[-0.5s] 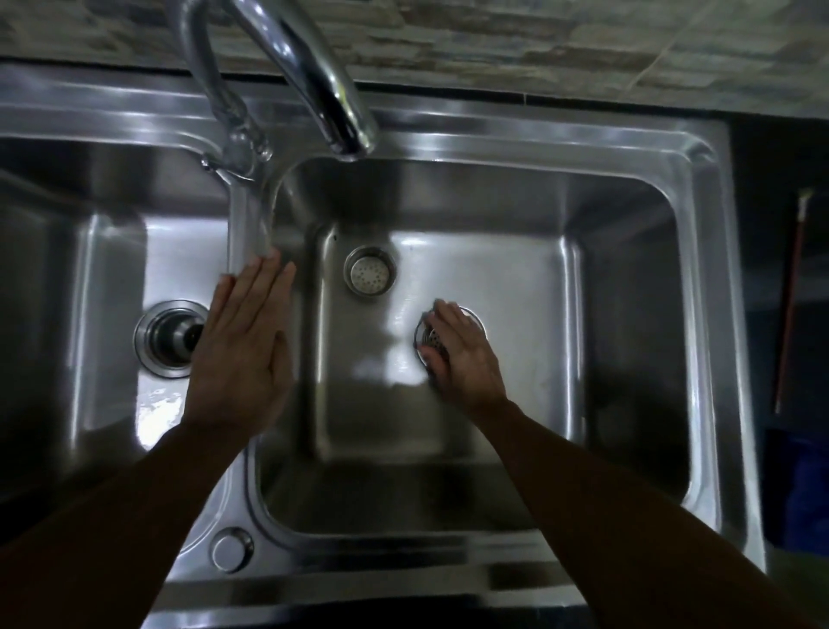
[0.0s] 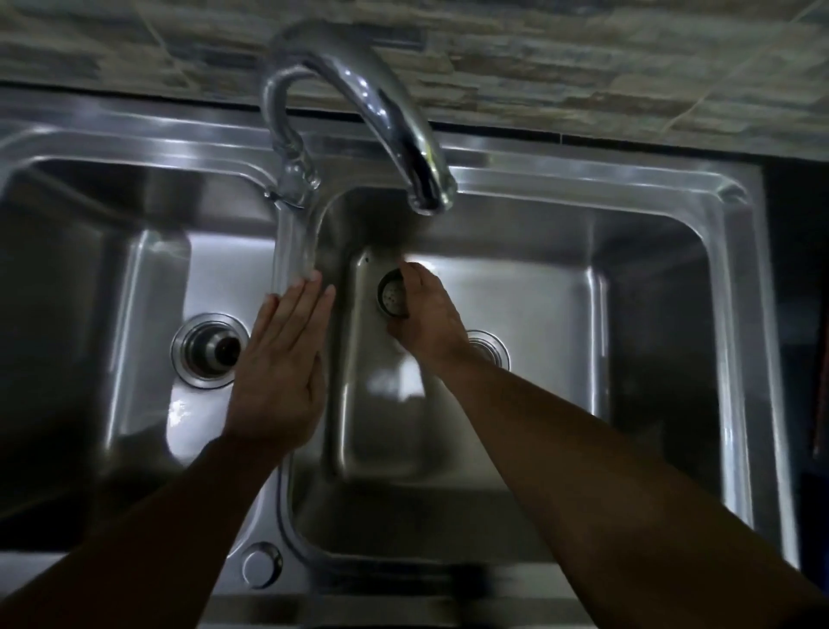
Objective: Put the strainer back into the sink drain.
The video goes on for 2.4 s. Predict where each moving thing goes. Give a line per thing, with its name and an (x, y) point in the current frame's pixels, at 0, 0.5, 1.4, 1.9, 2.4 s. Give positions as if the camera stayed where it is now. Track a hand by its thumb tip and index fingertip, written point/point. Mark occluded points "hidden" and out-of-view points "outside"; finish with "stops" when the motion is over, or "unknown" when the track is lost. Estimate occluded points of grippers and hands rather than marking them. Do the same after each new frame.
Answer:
round perforated metal sink strainer: (398, 294) (396, 396) (71, 370) (127, 356) (131, 362)
left hand: (316, 344)/(323, 288) (301, 331)/(321, 287) outside outside outside
right hand: (391, 327)/(408, 264) (404, 396)/(446, 329) (159, 390)/(173, 315) (197, 383)/(197, 320) (210, 375)/(199, 322)

